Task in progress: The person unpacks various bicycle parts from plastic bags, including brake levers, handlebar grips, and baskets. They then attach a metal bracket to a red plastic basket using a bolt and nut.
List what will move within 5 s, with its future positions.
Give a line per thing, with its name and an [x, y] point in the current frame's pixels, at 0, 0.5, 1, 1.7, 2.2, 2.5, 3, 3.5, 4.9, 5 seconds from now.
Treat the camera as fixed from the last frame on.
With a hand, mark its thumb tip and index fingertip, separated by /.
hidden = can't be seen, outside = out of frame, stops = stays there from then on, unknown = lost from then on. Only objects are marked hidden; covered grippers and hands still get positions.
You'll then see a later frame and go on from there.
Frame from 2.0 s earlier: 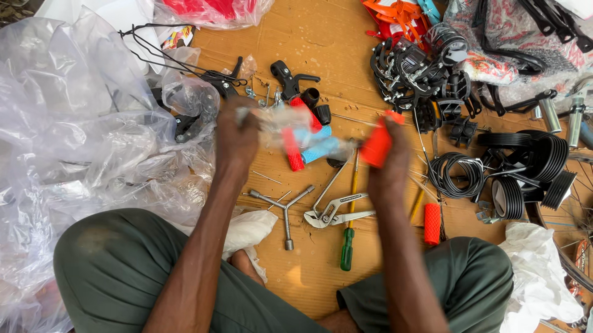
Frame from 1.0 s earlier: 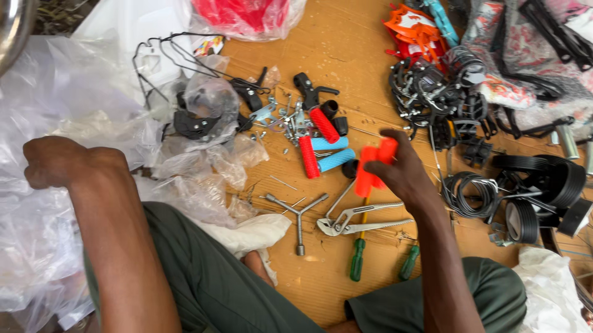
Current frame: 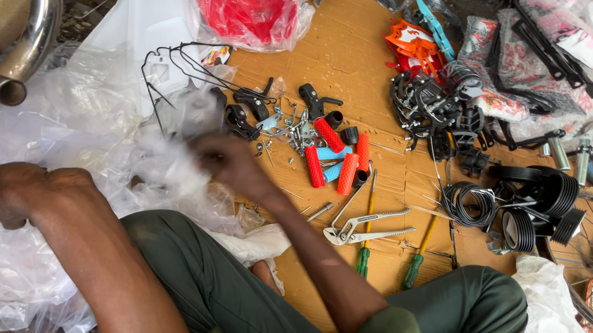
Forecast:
crumpled clear plastic wrapping: [171, 171] [170, 181] [170, 186] [185, 163] stops
red plastic basket: [250, 19] [250, 19] [250, 19] [250, 19] [289, 7] [309, 70] [324, 86] [338, 89] [387, 49] [386, 54]
orange plastic basket: hidden hidden hidden hidden hidden [268, 81] [279, 91] [287, 88] [322, 176] [322, 176]
light blue basket in clear bag: hidden hidden hidden hidden hidden [245, 42] [277, 51] [284, 59] [287, 14] [287, 14]
large clear plastic bag: [252, 25] [252, 25] [252, 25] [252, 25] [281, 14] [306, 69] [322, 84] [338, 89] [378, 49] [379, 48]
large clear plastic bag: hidden hidden hidden hidden hidden [273, 111] [285, 121] hidden [347, 178] [347, 178]
left hand: [20, 172]/[18, 202] [225, 169]/[170, 134] [132, 197]/[121, 218] [256, 67]/[261, 71] [226, 43]/[249, 51] [224, 56]/[252, 48] [245, 50]/[248, 50] [247, 68]/[246, 76] [306, 58]/[308, 51] [297, 59]/[299, 68]
right hand: [202, 165]/[196, 155] [166, 225]/[157, 219] [187, 228]/[179, 225] outside [330, 40]/[331, 51] [330, 81]/[326, 83] [358, 84]/[350, 90] [288, 98]/[297, 121] [451, 112]/[428, 90] [452, 106]/[431, 84]

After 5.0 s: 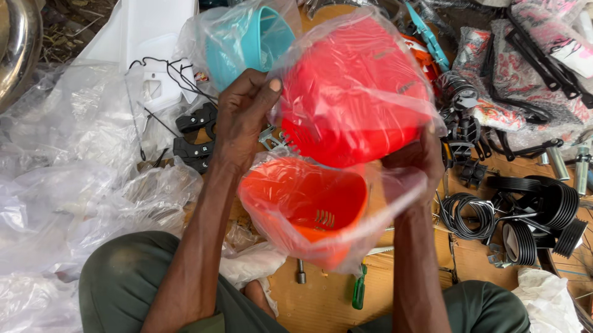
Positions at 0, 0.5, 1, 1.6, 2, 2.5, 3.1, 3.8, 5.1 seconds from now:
red plastic basket: [354, 94] [323, 168] [317, 154] [311, 119] [288, 77] [251, 76] [223, 114] [273, 155] [297, 194]
orange plastic basket: [306, 205] [306, 205] [306, 205] [306, 205] [306, 205] [380, 175] [391, 110] [379, 120] [309, 72]
large clear plastic bag: [354, 79] [323, 102] [366, 61] [429, 63] [82, 196] [68, 209] stops
large clear plastic bag: [334, 213] [334, 213] [334, 213] [334, 213] [334, 213] [380, 188] [408, 105] [405, 115] [310, 85]
left hand: [277, 85]/[279, 93] [253, 66]/[257, 76] [279, 88]/[263, 82] [299, 98]/[285, 110] [232, 66]/[242, 90] [182, 58]/[197, 90] [181, 79]/[181, 96] [256, 122]/[244, 136] [255, 96]/[248, 102]
right hand: [437, 130]/[415, 108] [378, 148]/[374, 143] [412, 92]/[398, 75] [316, 111]/[316, 60] [128, 288]/[111, 203] [422, 199]/[425, 187] [377, 157]/[385, 130] [339, 127]/[349, 122] [329, 128]/[330, 109]

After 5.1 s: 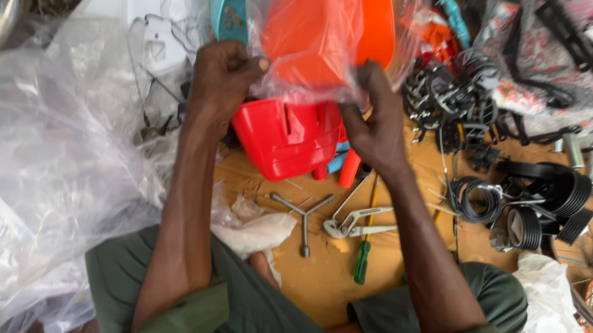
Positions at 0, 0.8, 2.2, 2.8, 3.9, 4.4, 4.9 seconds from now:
red plastic basket: [287, 137] [287, 137] [287, 137] [311, 163] [241, 56] [288, 68] [287, 77]
orange plastic basket: [326, 39] [284, 80] [407, 70] [405, 65] stops
large clear plastic bag: [326, 54] [270, 78] [38, 213] hidden hidden hidden hidden
metal bracket with ring: hidden hidden hidden hidden [319, 119] [322, 128] [327, 130]
left hand: [265, 66]/[257, 73] [197, 48]/[202, 23] [68, 188]/[42, 175] [302, 225]/[311, 199] [242, 58]/[235, 53] [295, 86]/[269, 62] [308, 104]/[272, 67]
right hand: [343, 101]/[346, 80] [321, 130]/[328, 84] [387, 106]/[382, 102] [342, 122]/[336, 125] [314, 172]/[316, 163] [337, 133]/[333, 119] [330, 145]/[334, 143]

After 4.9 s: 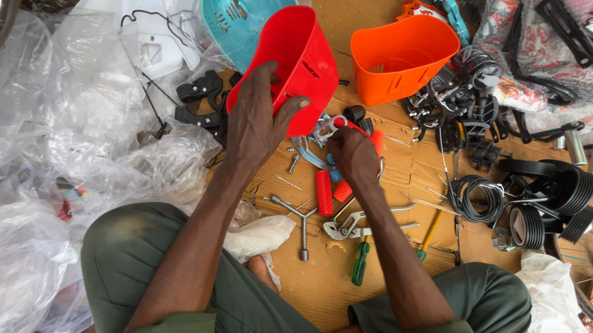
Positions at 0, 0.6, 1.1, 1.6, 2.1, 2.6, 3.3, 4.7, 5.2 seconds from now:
red plastic basket: [287, 74] [292, 78] [292, 78] [292, 78] [292, 78] [314, 80] [290, 92] stops
metal bracket with ring: [328, 129] [345, 131] stops
small metal bolt: hidden [335, 138] [331, 134] [327, 132] [328, 139] [286, 66] [305, 87] stops
left hand: [309, 102]/[273, 64] [334, 140]/[341, 123] [332, 130]/[325, 126] [322, 134]/[326, 152] [324, 134]/[330, 151] [281, 53]/[286, 71] [295, 79]/[303, 94] [301, 80]/[295, 91] [299, 83]/[302, 90]
right hand: [331, 144]/[335, 142] [344, 135]/[347, 132] [338, 133]/[337, 128] [332, 137]/[331, 127] [337, 140]/[328, 135] [325, 121]/[361, 83] [287, 148]/[326, 72] [326, 132]/[326, 129] [365, 141]/[366, 137]

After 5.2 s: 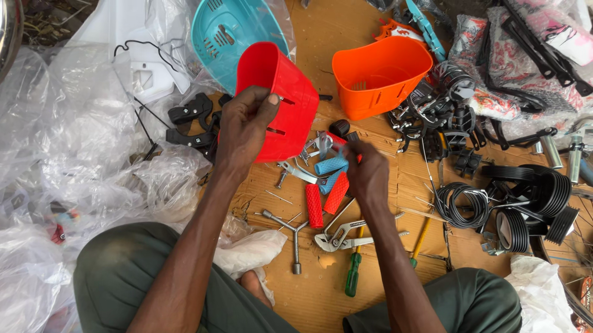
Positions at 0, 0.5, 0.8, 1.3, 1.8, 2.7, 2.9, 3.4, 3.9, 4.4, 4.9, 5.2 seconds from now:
red plastic basket: [273, 102] [275, 101] [269, 98] [259, 90] [257, 94] [256, 91] [254, 91] [253, 94] [256, 92] [254, 93] [252, 85] [254, 81]
metal bracket with ring: [341, 148] [308, 121] [293, 118] [305, 129] [306, 130] [300, 117] [298, 117] [303, 124] [303, 119] [291, 115] [272, 89] [264, 76]
small metal bolt: [283, 99] [286, 98] [288, 99] [297, 106] [297, 110] [296, 107] [296, 107] [294, 110] [297, 107] [277, 92] [256, 76] [248, 63]
small metal nut: hidden hidden hidden [344, 148] [317, 111] [298, 107] [296, 109] [295, 111] [298, 108] [278, 92] [257, 76] [249, 63]
left hand: [278, 96]/[282, 103] [278, 97]/[285, 102] [280, 99]/[287, 107] [285, 121]/[290, 105] [289, 125]/[295, 109] [289, 123]/[294, 112] [288, 123]/[294, 109] [290, 119]/[291, 109] [292, 123]/[291, 113] [286, 121]/[287, 113] [262, 92]/[266, 80] [249, 80]/[247, 67]
right hand: [347, 148]/[348, 144] [333, 131]/[329, 127] [312, 117]/[308, 120] [347, 131]/[340, 124] [321, 108]/[325, 100] [298, 114]/[302, 108] [297, 112]/[304, 112] [300, 119]/[308, 101] [299, 125]/[303, 108] [298, 113]/[294, 103] [337, 85]/[324, 89] [305, 146]/[301, 136]

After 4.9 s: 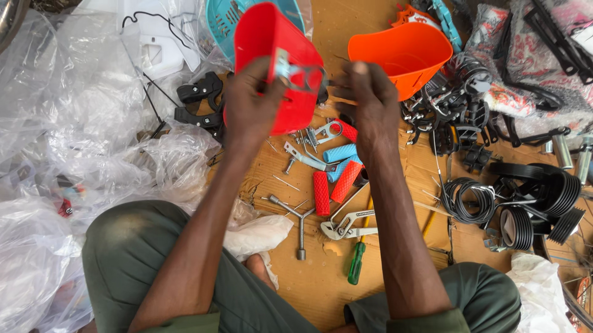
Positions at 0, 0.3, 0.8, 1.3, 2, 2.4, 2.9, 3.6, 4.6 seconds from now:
red plastic basket: [275, 69] [277, 65] [280, 72] [279, 71] [278, 80] stops
metal bracket with ring: [296, 74] [289, 61] [311, 78] [312, 81] [322, 102] [315, 93] [308, 82] stops
small metal bolt: [282, 60] [274, 46] [297, 62] [297, 65] hidden hidden hidden hidden hidden
small metal nut: [283, 60] [275, 46] [298, 62] [298, 65] hidden hidden hidden hidden hidden
small metal bolt: hidden hidden hidden [322, 141] [352, 87] [330, 96] [312, 89] stops
left hand: [286, 77]/[291, 65] [274, 63]/[272, 51] [295, 80]/[291, 64] [297, 84]/[285, 50] [310, 92]/[312, 69] [322, 97]/[320, 93] [304, 86]/[308, 95] [307, 88]/[303, 110] [307, 87]/[300, 110]
right hand: [361, 75]/[347, 79] [321, 136]/[317, 126] [312, 142]/[310, 135] [324, 148]/[326, 147] [363, 93]/[359, 83] [337, 98]/[333, 93] [316, 95]/[310, 75] [314, 90]/[318, 88] [316, 93]/[318, 97]

